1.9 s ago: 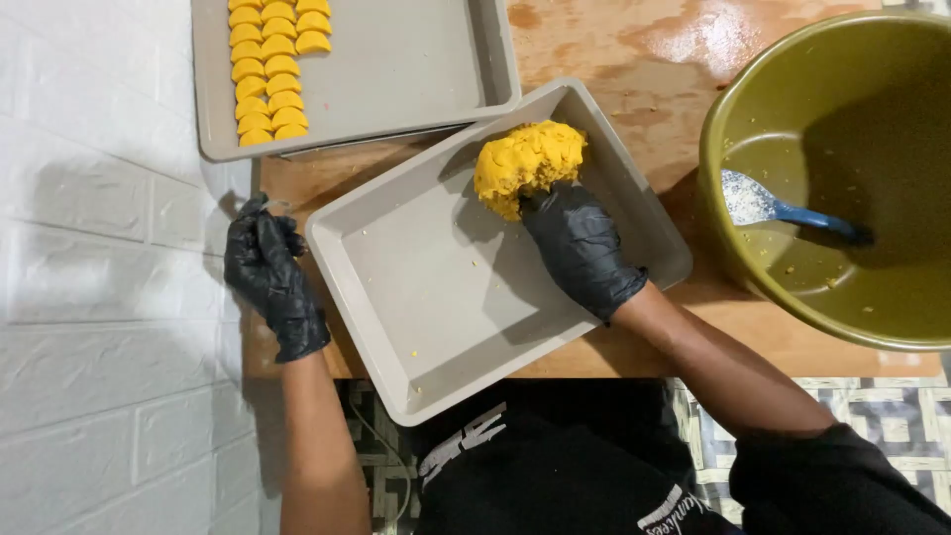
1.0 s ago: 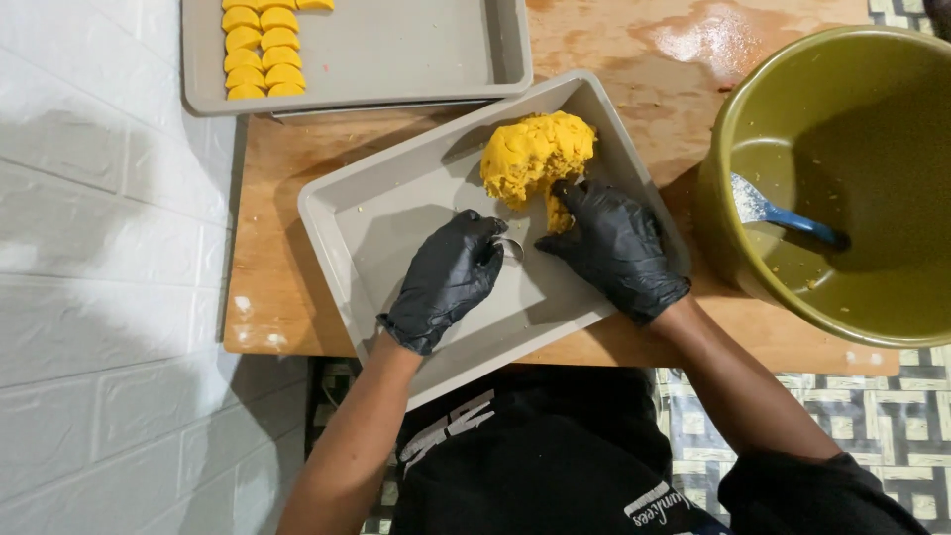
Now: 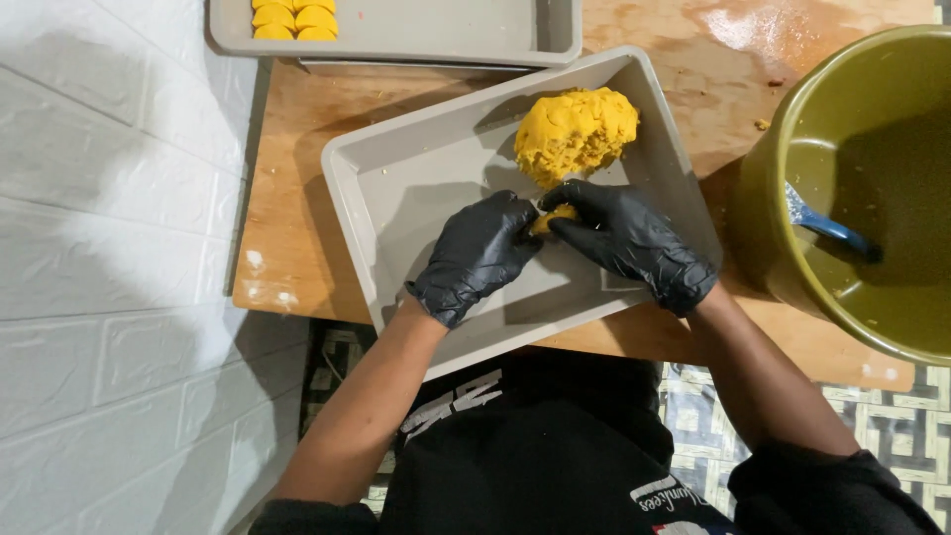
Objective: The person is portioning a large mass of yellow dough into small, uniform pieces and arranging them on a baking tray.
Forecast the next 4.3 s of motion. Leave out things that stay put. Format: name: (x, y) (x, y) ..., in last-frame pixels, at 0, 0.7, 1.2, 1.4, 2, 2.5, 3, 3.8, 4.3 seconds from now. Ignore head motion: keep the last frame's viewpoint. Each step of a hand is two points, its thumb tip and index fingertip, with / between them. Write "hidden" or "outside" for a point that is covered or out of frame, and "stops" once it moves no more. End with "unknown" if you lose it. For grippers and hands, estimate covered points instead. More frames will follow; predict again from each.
crescent piece of yellow dough: (551, 220) (545, 229) (547, 228) (545, 231) (554, 235) (552, 231) (554, 234) (537, 233) (543, 233)
small scrap of yellow dough: hidden (582, 211) (574, 224) (574, 222) (613, 199) (602, 188) stops
left hand: (543, 244)/(531, 226) (547, 240)/(541, 224) (546, 241)/(544, 221) (545, 244)/(544, 226) (545, 241)/(562, 218) (547, 236)/(552, 215) (547, 241)/(552, 228) (539, 251)/(532, 237) (538, 241)/(532, 234)
right hand: (541, 222)/(534, 195) (561, 226)/(557, 201) (557, 241)/(547, 212) (553, 242)/(546, 219) (592, 217)/(593, 183) (572, 230)/(583, 207) (560, 252)/(572, 236) (545, 237)/(547, 220) (543, 250)/(547, 221)

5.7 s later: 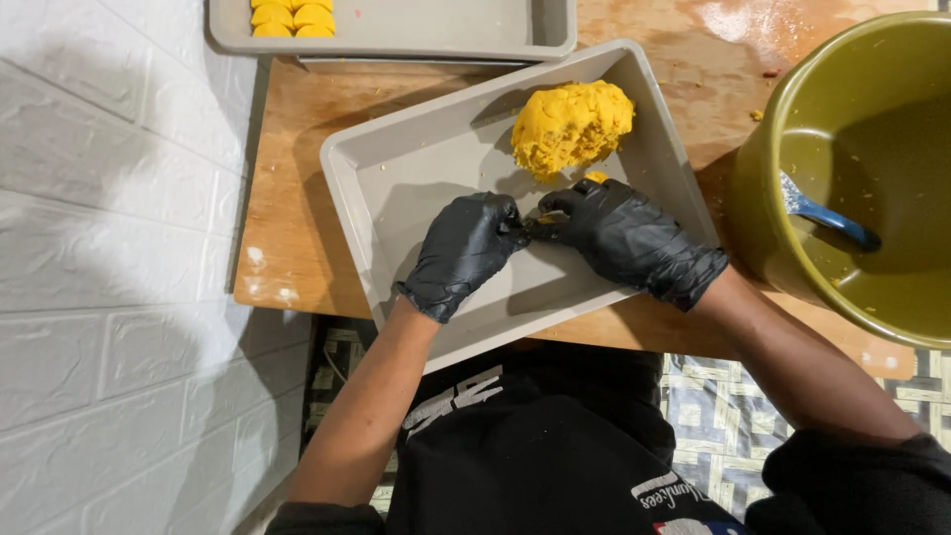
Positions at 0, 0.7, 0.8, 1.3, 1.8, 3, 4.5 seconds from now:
left hand: (525, 239)/(515, 228) (546, 242)/(549, 215) (546, 243)/(548, 218) (547, 240)/(547, 216) (540, 236)/(541, 219) (535, 243)/(526, 224) (534, 285)/(538, 224)
right hand: (552, 236)/(536, 224) (587, 198)/(595, 175) (585, 194)/(595, 169) (601, 184)/(601, 175) (567, 233)/(566, 213) (550, 220)/(551, 205) (541, 246)/(547, 212)

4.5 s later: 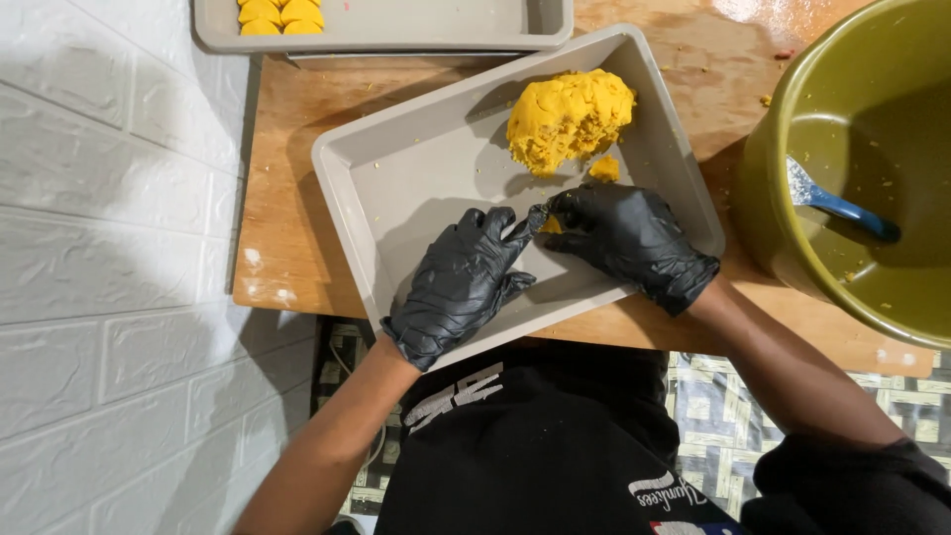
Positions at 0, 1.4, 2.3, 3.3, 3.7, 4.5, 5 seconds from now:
small metal crescent cutter: (550, 224) (538, 227) (524, 231) (525, 238) (531, 229) (536, 229) (539, 233)
crescent piece of yellow dough: (551, 224) (538, 224) (524, 231) (525, 238) (534, 227) (537, 229) (540, 232)
left hand: (532, 284)/(535, 221) (532, 302)/(531, 239) (530, 306)/(515, 248) (528, 313)/(514, 257) (526, 312)/(516, 252) (509, 290)/(507, 261) (508, 289)/(506, 261)
right hand: (539, 243)/(545, 208) (543, 223)/(547, 205) (550, 249)/(531, 222) (546, 254)/(516, 222) (559, 255)/(525, 236) (518, 251)/(508, 216) (530, 238)/(513, 236)

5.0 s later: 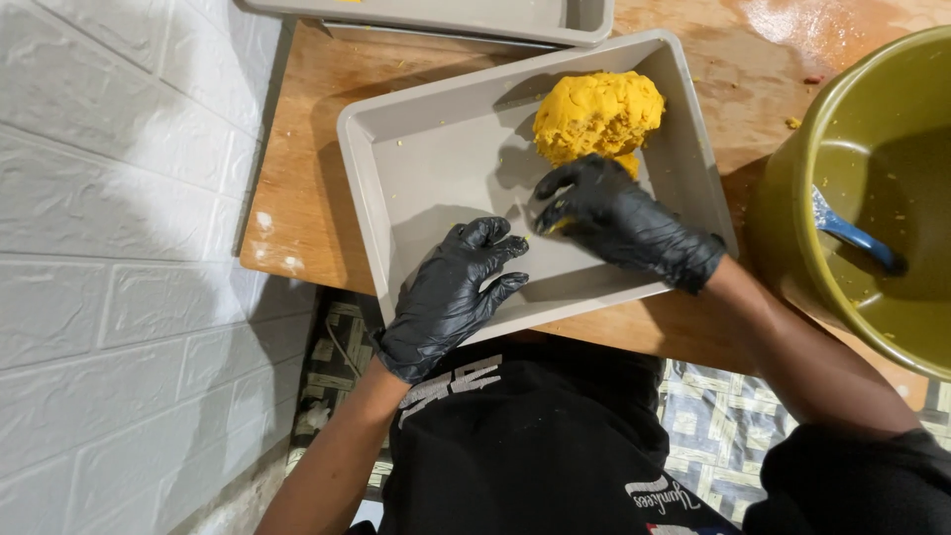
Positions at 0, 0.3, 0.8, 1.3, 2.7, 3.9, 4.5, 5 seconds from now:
left hand: (521, 277)/(521, 249) (535, 279)/(541, 214) (546, 283)/(542, 204) (548, 283)/(549, 206) (541, 267)/(525, 193) (539, 261)/(538, 197) (548, 251)/(553, 202) (550, 241)/(545, 221)
right hand: (546, 230)/(530, 225) (610, 196)/(607, 191) (573, 209)/(575, 188) (567, 219)/(576, 201) (540, 225)/(569, 204) (566, 233)/(570, 200) (568, 229)/(584, 216) (583, 228)/(585, 215)

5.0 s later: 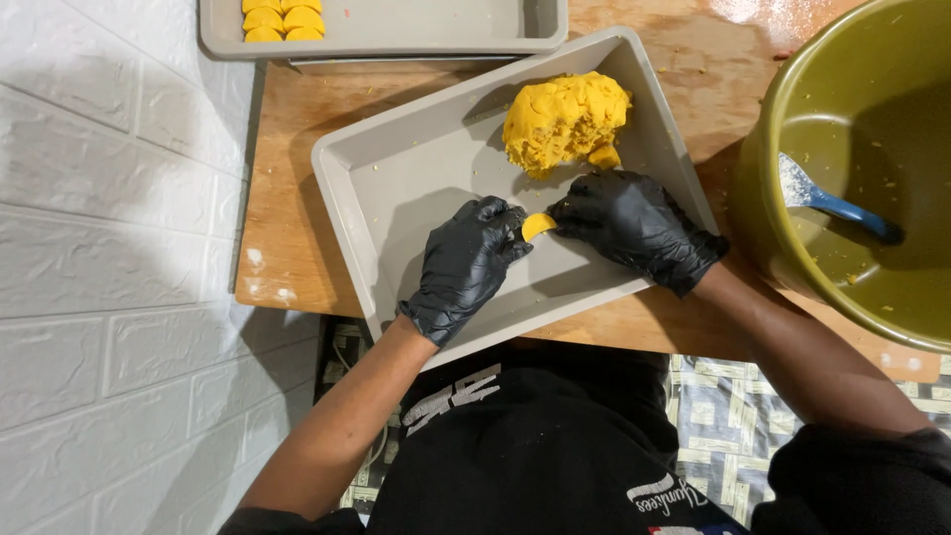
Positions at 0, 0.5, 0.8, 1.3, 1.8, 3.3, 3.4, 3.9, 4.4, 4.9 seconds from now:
small metal crescent cutter: (538, 224) (539, 223) (538, 223) (538, 223) (537, 205) (461, 158) (452, 154) (263, 139) (284, 137) (285, 135)
crescent piece of yellow dough: (538, 224) (539, 223) (538, 223) (538, 223) (540, 224) (539, 237) (538, 238) outside outside outside
left hand: (526, 247)/(520, 228) (526, 240)/(518, 223) (530, 240)/(521, 221) (530, 231)/(518, 220) (529, 228)/(519, 200) (452, 162)/(452, 145) (441, 157)/(443, 141) (254, 154)/(257, 138) (270, 150)/(267, 131) (270, 147)/(270, 130)
right hand: (559, 230)/(561, 217) (555, 230)/(559, 216) (557, 228)/(557, 215) (556, 228)/(557, 216) (552, 218)/(561, 205) (535, 253)/(529, 220) (529, 256)/(526, 227) (367, 1)/outside outside outside

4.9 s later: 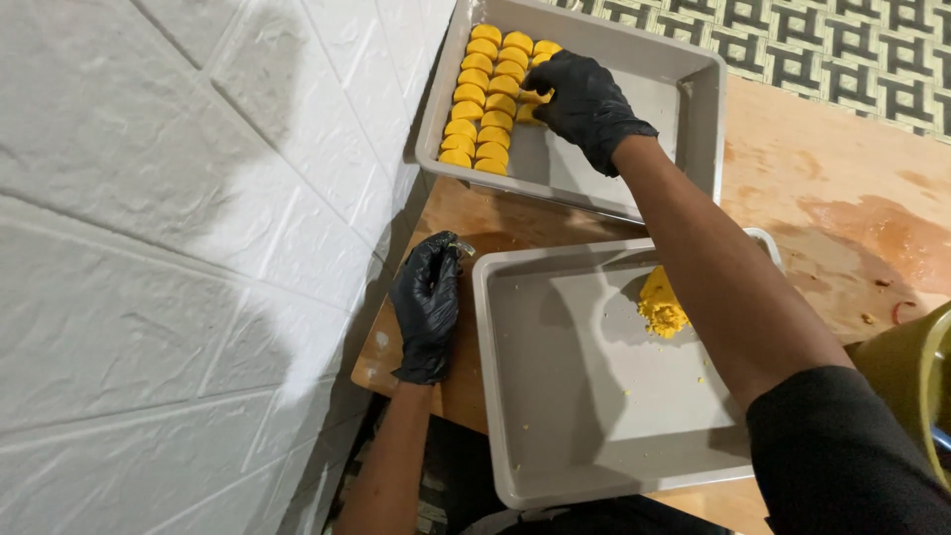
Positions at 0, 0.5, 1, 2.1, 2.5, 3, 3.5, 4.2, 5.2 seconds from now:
small metal crescent cutter: (462, 248) (464, 247) (514, 263) (618, 365) (613, 363) (612, 364) (615, 360) (594, 354) (624, 351)
crescent piece of yellow dough: (532, 97) (536, 121) stops
small scrap of yellow dough: (724, 329) (724, 329) (718, 328) (686, 353) (702, 356) (690, 354) (677, 351) (610, 335) (607, 364)
left hand: (445, 255)/(450, 241) (446, 255)/(454, 243) (498, 262)/(501, 253) (615, 359)/(613, 352) (608, 357)/(608, 349) (604, 357)/(604, 352) (608, 360)/(610, 353) (592, 359)/(595, 354) (606, 352)/(606, 355)
right hand: (534, 108)/(525, 83) (633, 118)/(638, 98) (743, 363)/(739, 336) (694, 380)/(688, 378) (714, 376)/(712, 352) (664, 382)/(666, 372) (688, 372)/(685, 354) (632, 349)/(631, 340) (637, 385)/(627, 367)

